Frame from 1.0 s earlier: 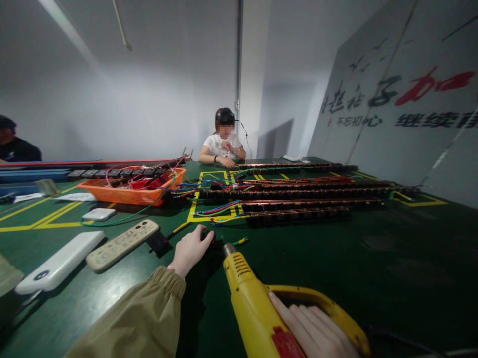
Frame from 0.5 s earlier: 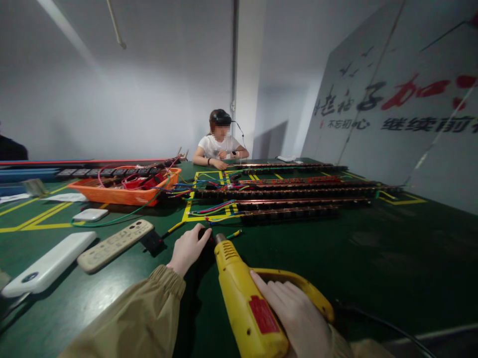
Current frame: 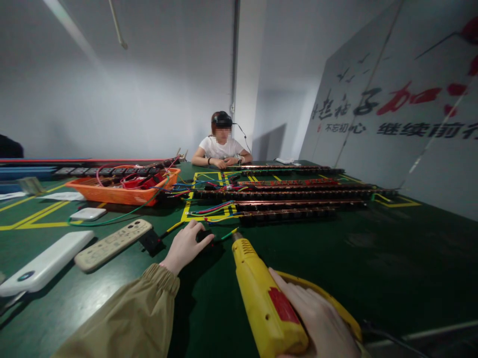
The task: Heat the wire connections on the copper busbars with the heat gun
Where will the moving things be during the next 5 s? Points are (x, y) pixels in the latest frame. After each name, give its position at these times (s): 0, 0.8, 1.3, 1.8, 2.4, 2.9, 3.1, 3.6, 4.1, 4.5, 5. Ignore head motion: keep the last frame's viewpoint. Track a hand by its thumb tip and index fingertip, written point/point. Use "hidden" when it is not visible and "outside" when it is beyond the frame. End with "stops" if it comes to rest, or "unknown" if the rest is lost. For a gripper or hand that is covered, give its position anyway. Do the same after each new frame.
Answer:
yellow heat gun: (269, 298) (239, 308) (244, 307) (269, 294) (238, 299) (233, 301) (245, 298) (268, 293) (260, 294) (233, 299) (251, 299)
left hand: (213, 235)/(206, 234) (217, 242)/(216, 230) (217, 241)/(216, 234) stops
right hand: outside/(270, 271) (256, 331)/(242, 281) (259, 337)/(248, 276) (274, 355)/(274, 268) (251, 324)/(245, 278) (249, 333)/(238, 277) (258, 345)/(250, 272) (276, 343)/(270, 264) (266, 338)/(264, 269) (246, 342)/(242, 277) (266, 356)/(256, 269)

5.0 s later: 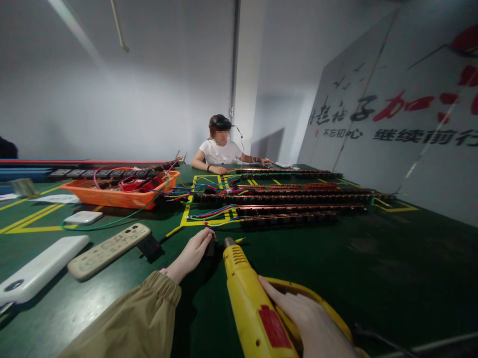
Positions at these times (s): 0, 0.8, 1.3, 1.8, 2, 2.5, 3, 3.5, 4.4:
yellow heat gun: (255, 308) (271, 302) (253, 304) (235, 305) (241, 305) (266, 297) (255, 299) (226, 306) (263, 300)
black connector with green wire: (211, 247) (210, 240) (213, 240) (208, 241) (208, 241) (208, 238) (210, 238) (204, 237) (208, 239)
left hand: (212, 234)/(216, 239) (214, 240)/(218, 233) (212, 237)/(216, 230) (210, 233)/(212, 233) (209, 232)/(212, 233) (209, 233)/(211, 232) stops
right hand: outside/(259, 276) outside/(274, 273) unknown

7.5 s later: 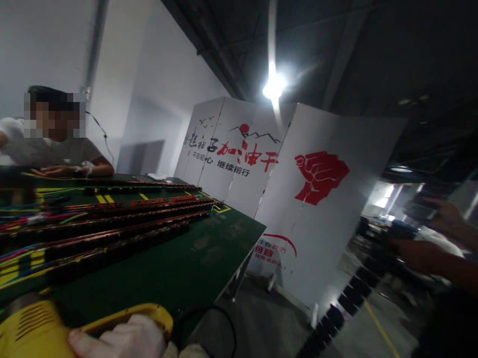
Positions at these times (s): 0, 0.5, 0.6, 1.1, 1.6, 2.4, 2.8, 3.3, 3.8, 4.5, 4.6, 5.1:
yellow heat gun: hidden hidden hidden outside outside outside outside outside (79, 353) outside outside outside

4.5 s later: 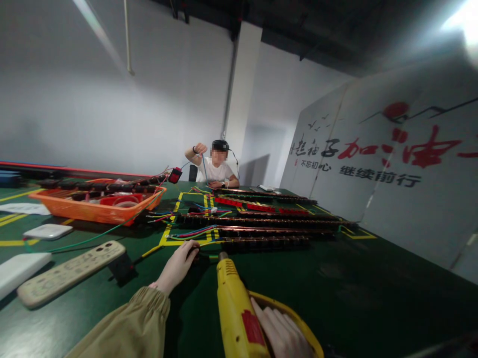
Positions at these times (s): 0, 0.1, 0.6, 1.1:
yellow heat gun: (240, 312) (234, 312) (210, 317) (230, 317)
right hand: (269, 332)/(260, 299) (261, 329)/(250, 296) (230, 338)/(223, 303) (244, 336)/(239, 304)

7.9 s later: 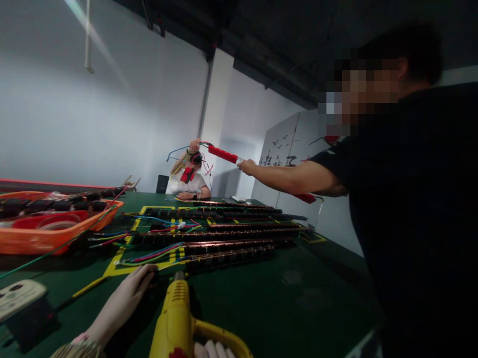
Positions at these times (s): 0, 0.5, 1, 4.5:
yellow heat gun: hidden hidden (204, 331) (215, 335)
black connector with green wire: (155, 277) (154, 280) (156, 280) (134, 268)
left hand: (154, 273)/(158, 269) (152, 275)/(157, 269) (153, 274)/(158, 269) (140, 268)/(141, 263)

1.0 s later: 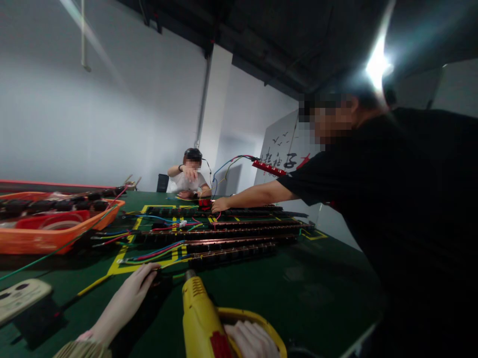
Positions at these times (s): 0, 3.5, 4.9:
yellow heat gun: (207, 327) (218, 331) (215, 329)
black connector with green wire: (158, 277) (136, 266) (70, 276)
left hand: (156, 272)/(160, 267) (143, 266)/(144, 261) unknown
right hand: (235, 349)/(228, 329) (245, 344)/(228, 322) (245, 341)/(231, 327)

